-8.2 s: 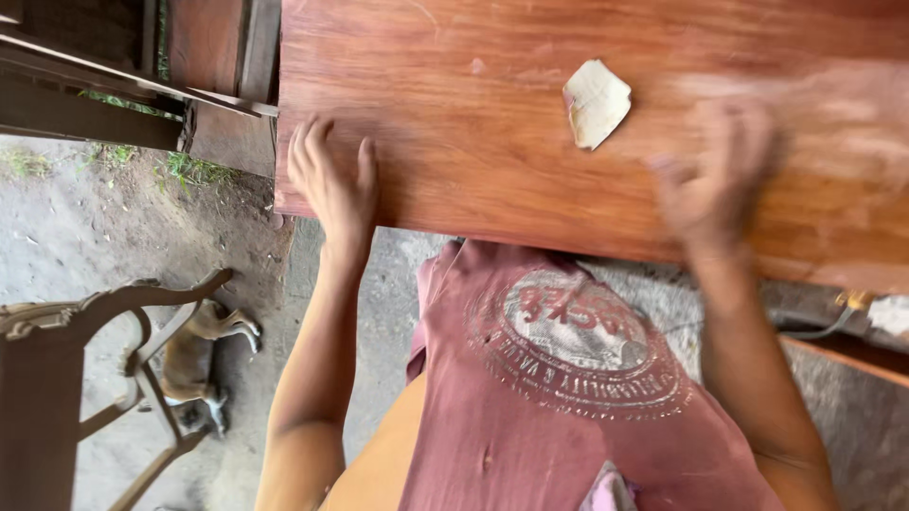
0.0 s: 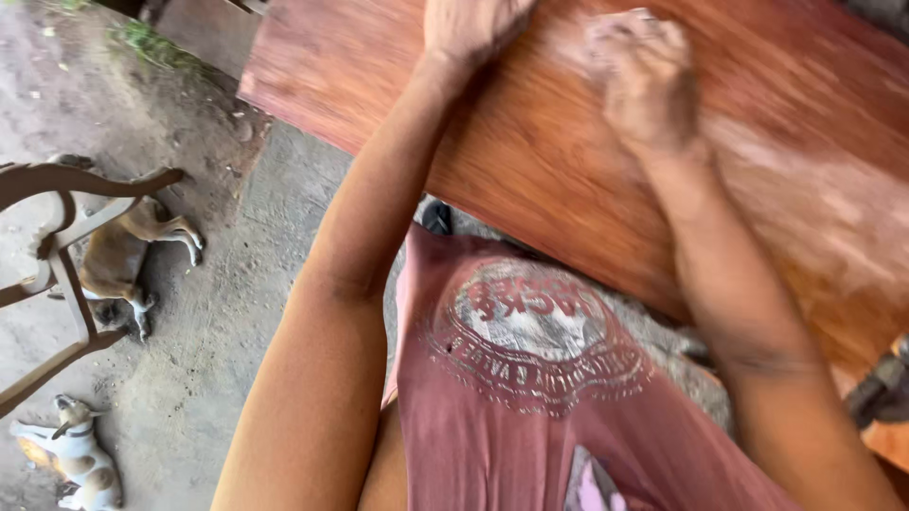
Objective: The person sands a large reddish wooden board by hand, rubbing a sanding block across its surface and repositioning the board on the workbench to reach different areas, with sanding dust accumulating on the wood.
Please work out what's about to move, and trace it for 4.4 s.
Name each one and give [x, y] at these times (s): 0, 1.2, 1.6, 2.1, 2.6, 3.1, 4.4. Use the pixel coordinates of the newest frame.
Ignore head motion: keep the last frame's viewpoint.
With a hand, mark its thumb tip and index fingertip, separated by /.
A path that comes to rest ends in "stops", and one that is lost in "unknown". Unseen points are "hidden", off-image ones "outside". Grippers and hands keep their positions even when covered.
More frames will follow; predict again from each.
folded piece of sandpaper: [625, 31] [671, 52] [703, 60] [742, 95] [677, 238] [595, 258] [471, 13]
right hand: [627, 59]/[606, 43] [616, 60]/[610, 40] [699, 94]/[696, 72] [703, 113]/[695, 102] [662, 243]/[668, 233] [608, 249]/[622, 247] [672, 68]/outside

